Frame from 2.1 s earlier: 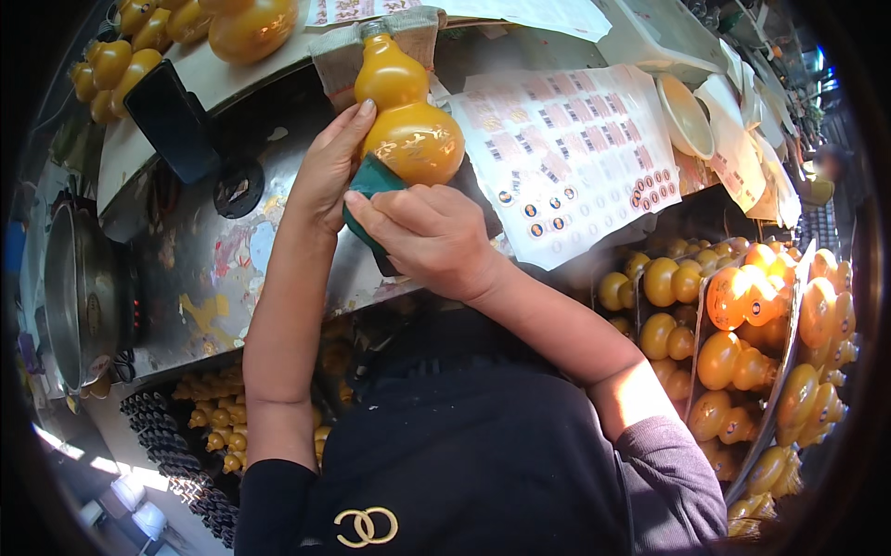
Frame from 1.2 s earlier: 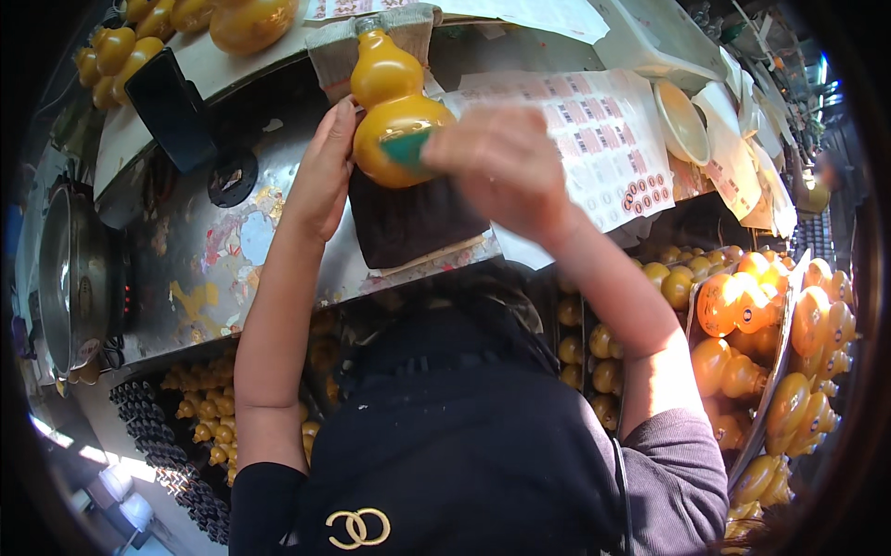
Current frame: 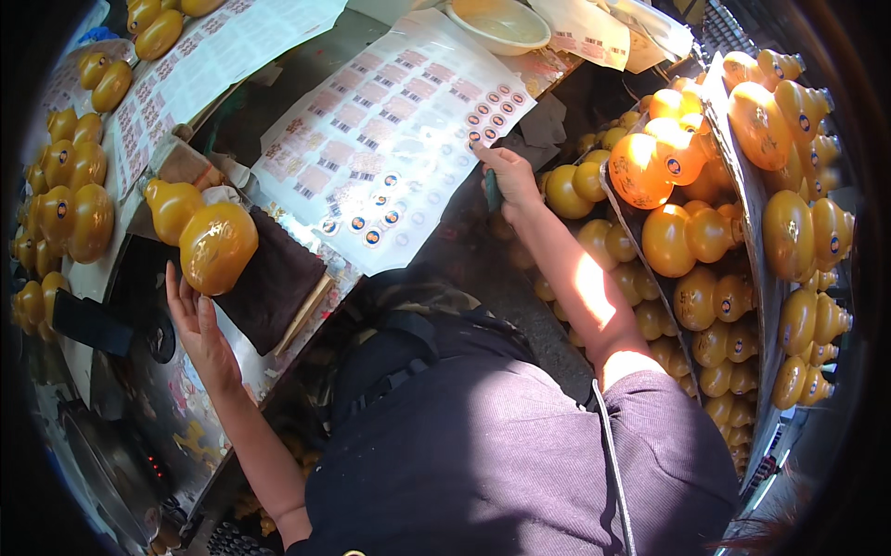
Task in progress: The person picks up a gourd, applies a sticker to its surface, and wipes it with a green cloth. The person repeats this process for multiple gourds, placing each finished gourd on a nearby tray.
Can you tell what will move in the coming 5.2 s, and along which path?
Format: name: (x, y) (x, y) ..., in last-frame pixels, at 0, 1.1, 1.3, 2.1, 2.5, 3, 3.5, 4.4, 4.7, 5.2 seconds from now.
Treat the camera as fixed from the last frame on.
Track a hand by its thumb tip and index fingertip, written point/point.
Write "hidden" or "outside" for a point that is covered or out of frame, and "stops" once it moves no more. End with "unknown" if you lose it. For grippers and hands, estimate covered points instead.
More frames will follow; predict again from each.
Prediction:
green wiping pad: (491, 190) (257, 153) (245, 145) (231, 137) (252, 167) (263, 196) (262, 195) (258, 190) (254, 193) (264, 197)
round blue and orange sticker: (475, 138) (174, 181) (184, 198) (175, 208) (183, 207) stops
left hand: (198, 293)/(172, 264) (180, 215)/(163, 198) (179, 220)/(160, 203) (177, 226)/(164, 207) (170, 217)/(170, 203) (172, 217)/(175, 204) (172, 217)/(176, 203) (164, 212)/(178, 200) (164, 208)/(178, 197) (176, 219)/(180, 202)
right hand: (478, 148)/(485, 158) (183, 171)/(178, 166) (187, 179)/(189, 178) (175, 195)/(177, 183) (170, 176)/(198, 171) (177, 205)/(202, 210) (176, 206)/(203, 211) (179, 196)/(202, 207) (174, 194)/(200, 206) (185, 204)/(198, 203)

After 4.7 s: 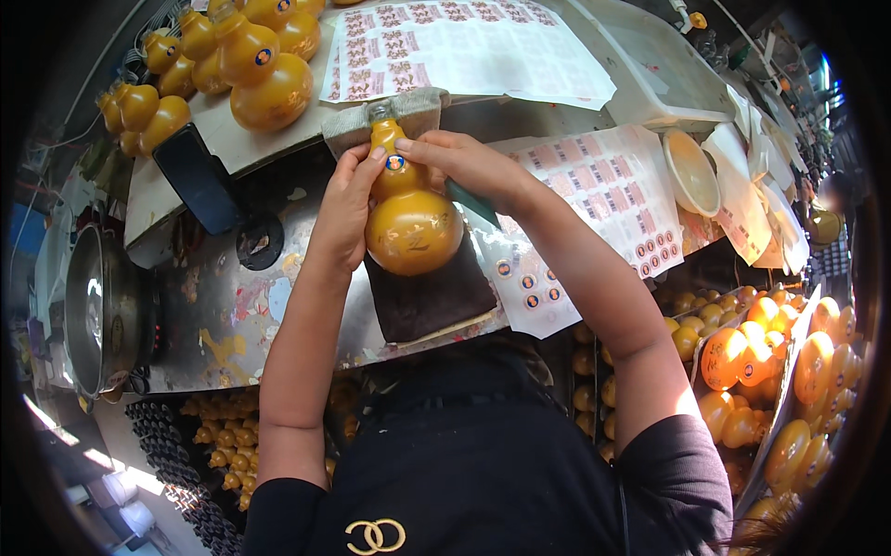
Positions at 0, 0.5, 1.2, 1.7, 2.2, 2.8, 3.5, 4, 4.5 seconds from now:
green wiping pad: (475, 203) (482, 213) (469, 216) (468, 224) (472, 218) (495, 169) (461, 192) (410, 137) (379, 111)
left hand: (378, 147)/(386, 144) (385, 167)/(385, 150) (377, 146)/(393, 147) (374, 150)/(391, 146) (375, 157)/(392, 145) (390, 148)/(399, 148) (378, 149)/(401, 144) (389, 164)/(400, 148) (371, 159)/(399, 147)
right hand: (400, 145)/(409, 171) (407, 163)/(406, 166) (397, 144)/(414, 171) (402, 147)/(413, 164) (403, 156)/(411, 166) (472, 105)/(467, 153) (403, 146)/(424, 168) (398, 135)/(396, 116) (376, 125)/(371, 101)

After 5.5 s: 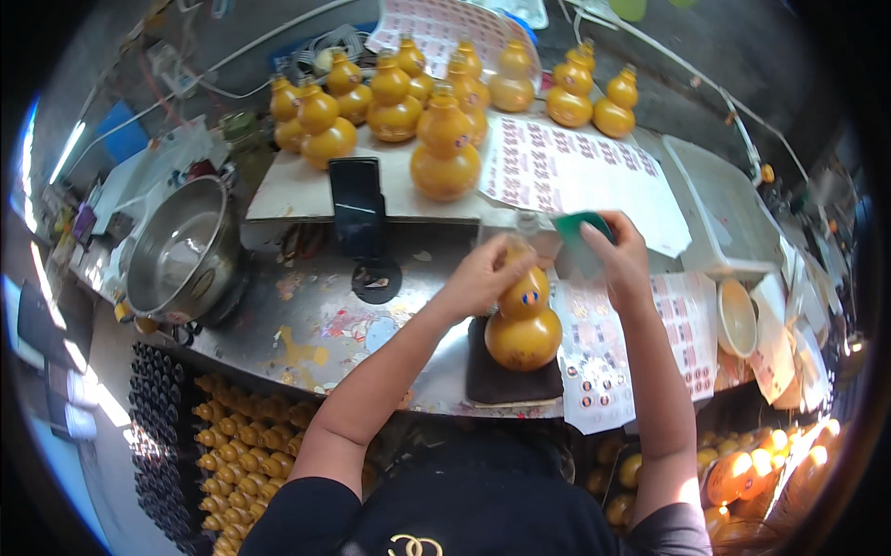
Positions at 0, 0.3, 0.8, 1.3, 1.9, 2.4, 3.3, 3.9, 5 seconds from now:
yellow gourd-shaped bottle: (522, 317) (423, 294) (270, 168) hidden hidden hidden (271, 168) stops
yellow gourd-shaped bottle: hidden hidden hidden (295, 444) (295, 444) (292, 446) (107, 339) (179, 229) (160, 260)
green wiping pad: (582, 229) (612, 302) (597, 336) (610, 351) (620, 394) (622, 406) (573, 388) (614, 411) (605, 409)
round blue and orange sticker: (530, 297) (414, 304) (270, 152) hidden hidden hidden hidden (272, 151) (272, 151)
left hand: (526, 254)/(528, 257) (394, 242)/(409, 232) (264, 114)/(252, 123) (147, 268)/(139, 247) (360, 425)/(355, 415) (299, 450)/(291, 448) (97, 401)/(86, 383) (182, 228)/(183, 222) (169, 232)/(162, 227)
right hand: (585, 229)/(588, 222) (619, 293)/(621, 279) (604, 327)/(607, 316) (631, 324)/(619, 331) (616, 332)/(613, 368) (622, 353)/(620, 383) (577, 336)/(572, 362) (628, 364)/(619, 388) (619, 364)/(610, 387)

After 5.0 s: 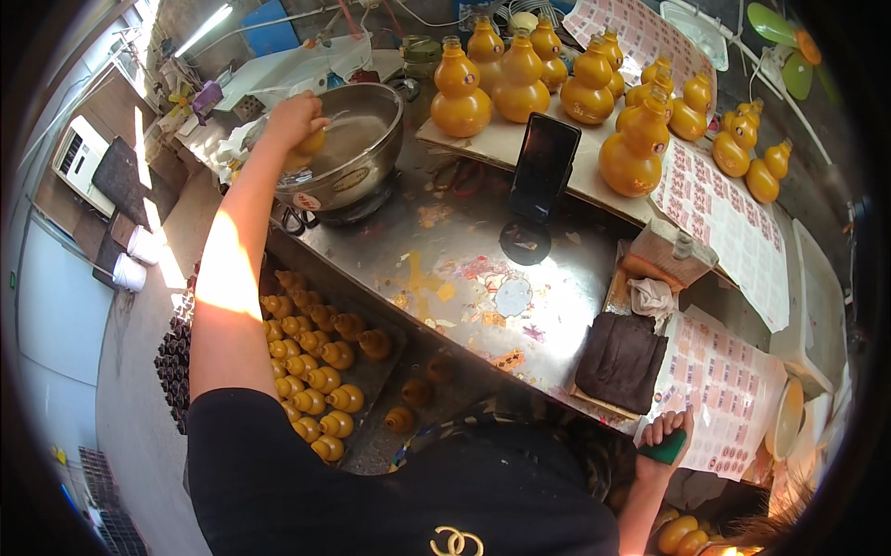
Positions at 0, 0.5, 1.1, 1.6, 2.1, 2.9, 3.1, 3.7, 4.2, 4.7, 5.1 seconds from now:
yellow gourd-shaped bottle: (305, 142) (282, 125) (674, 315) (671, 313) (667, 314) (666, 311) stops
green wiping pad: (664, 446) (661, 439) (651, 400) (714, 292) (716, 337) hidden hidden (653, 403) (655, 397) stops
gold lettering decal: hidden (691, 223) (691, 223) (691, 223) (723, 258) (665, 318) (653, 316) (645, 320) stops
left hand: (319, 121)/(312, 115) (252, 68)/(245, 72) (671, 254)/(672, 225) (620, 352)/(648, 296) (622, 354)/(645, 294) (627, 342)/(630, 272) (645, 321)/(634, 275) (642, 332)/(636, 284) (639, 314)/(634, 284) stops
right hand: (694, 409)/(678, 427) (689, 396)/(671, 418) (647, 343)/(669, 311) (720, 246)/(705, 230) (723, 291)/(729, 273) (677, 358)/(677, 334) (660, 368)/(667, 342) (660, 337)/(648, 334) (667, 334)/(649, 334) stops

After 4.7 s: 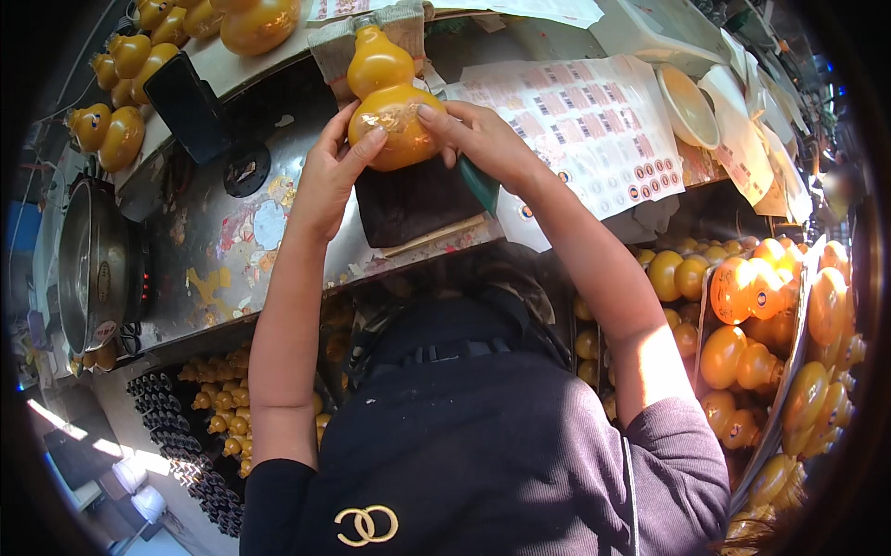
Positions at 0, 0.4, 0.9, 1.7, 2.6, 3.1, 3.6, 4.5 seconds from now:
green wiping pad: (480, 185) (480, 186) (481, 190) (497, 179) (677, 39) (659, 33) (499, 156) (487, 180)
gold lettering decal: (394, 118) (394, 120) (394, 117) (410, 138) outside (644, 12) (392, 115) (396, 121)
left hand: (380, 130)/(365, 105) (376, 128)/(366, 106) (388, 149)/(361, 103) (385, 145)/(374, 136) (296, 175)/(297, 162) (297, 164)/(297, 150) (332, 126)/(328, 99) (379, 144)/(354, 102)
right hand: (421, 115)/(421, 130) (421, 116)/(421, 131) (424, 127)/(419, 123) (427, 135)/(412, 98) (670, 10)/(666, 8) (655, 15)/(663, 15) (423, 97)/(418, 98) (424, 122)/(431, 106)

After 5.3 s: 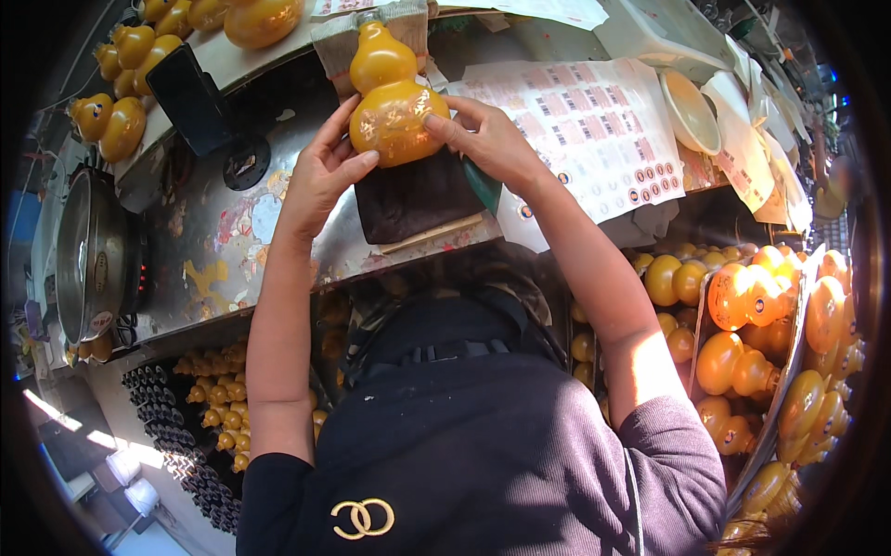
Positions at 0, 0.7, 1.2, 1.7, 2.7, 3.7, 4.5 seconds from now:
green wiping pad: (482, 185) (482, 186) (481, 187) (490, 151) (453, 163) (485, 151) (483, 161)
left hand: (379, 151)/(360, 100) (379, 147)/(361, 102) (375, 136)/(362, 103) (377, 138)/(360, 101) (368, 121)/(370, 103) (376, 112)/(371, 97) (375, 106)/(370, 97)
right hand: (425, 125)/(430, 112) (425, 123)/(428, 110) (426, 124)/(431, 109) (484, 93)/(459, 108) (451, 163)/(459, 149) (418, 101)/(428, 105) (420, 101)/(420, 112)

